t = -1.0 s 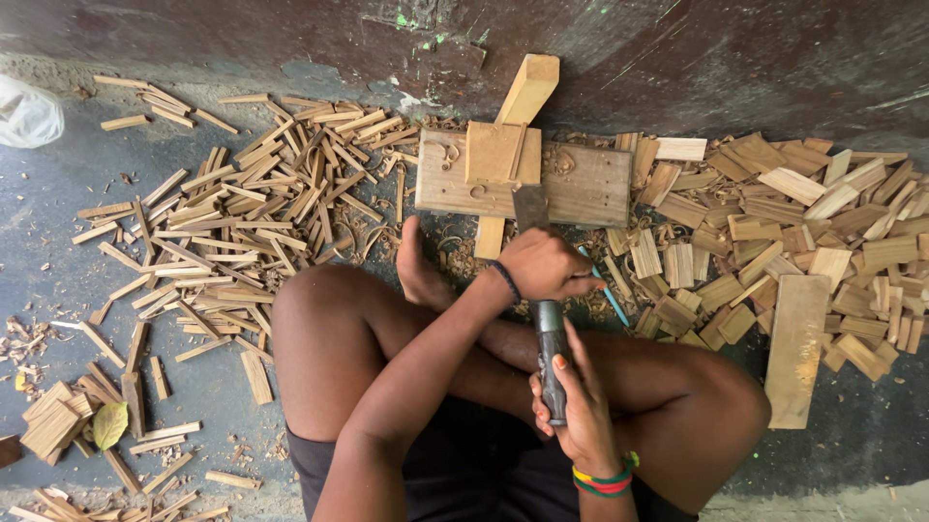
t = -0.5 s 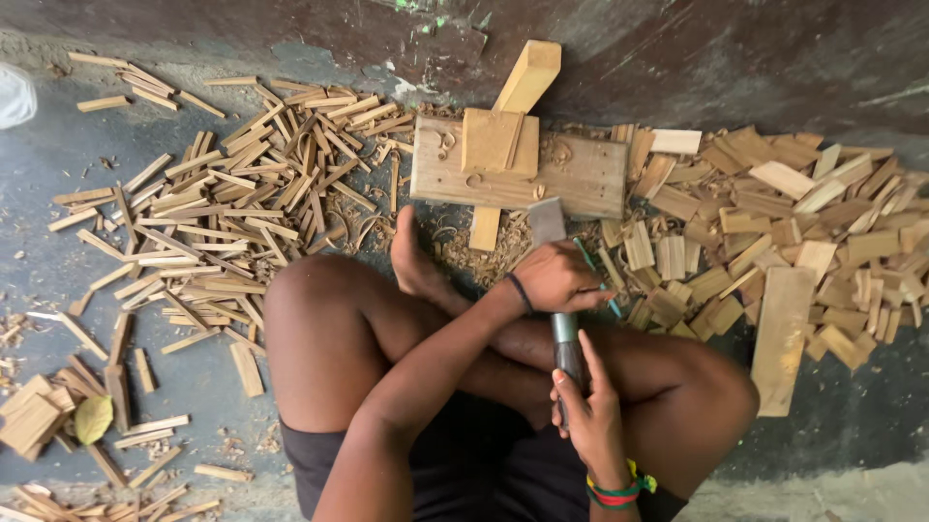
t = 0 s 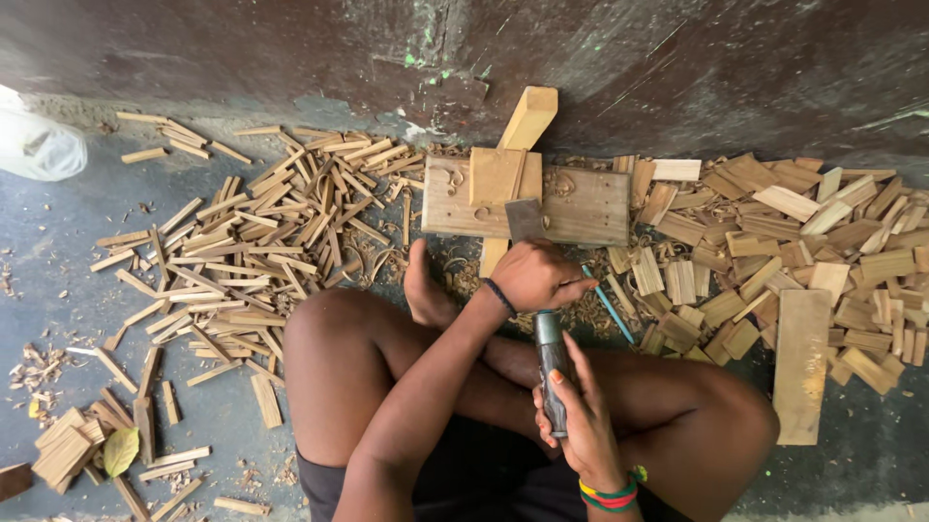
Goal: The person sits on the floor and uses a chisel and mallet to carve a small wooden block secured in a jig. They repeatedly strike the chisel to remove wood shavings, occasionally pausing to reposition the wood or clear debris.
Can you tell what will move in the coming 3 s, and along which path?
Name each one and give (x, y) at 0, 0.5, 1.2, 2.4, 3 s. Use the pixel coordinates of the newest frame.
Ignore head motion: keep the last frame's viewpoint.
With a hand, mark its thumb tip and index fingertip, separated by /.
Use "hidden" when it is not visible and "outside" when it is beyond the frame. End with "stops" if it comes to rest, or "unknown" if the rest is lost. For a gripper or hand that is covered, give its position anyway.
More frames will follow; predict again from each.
wide chisel with dark handle and teal blade: (546, 319) (538, 316) (537, 269) (615, 293) (612, 290)
left hand: (591, 288)/(569, 284) (582, 282)/(575, 277) (574, 246)/(562, 245) (508, 200)/(502, 170) (506, 193)/(494, 186)
right hand: (554, 375)/(561, 335) (546, 374)/(553, 336) (540, 319)/(547, 291) (606, 335)/(623, 308) (603, 331)/(616, 305)

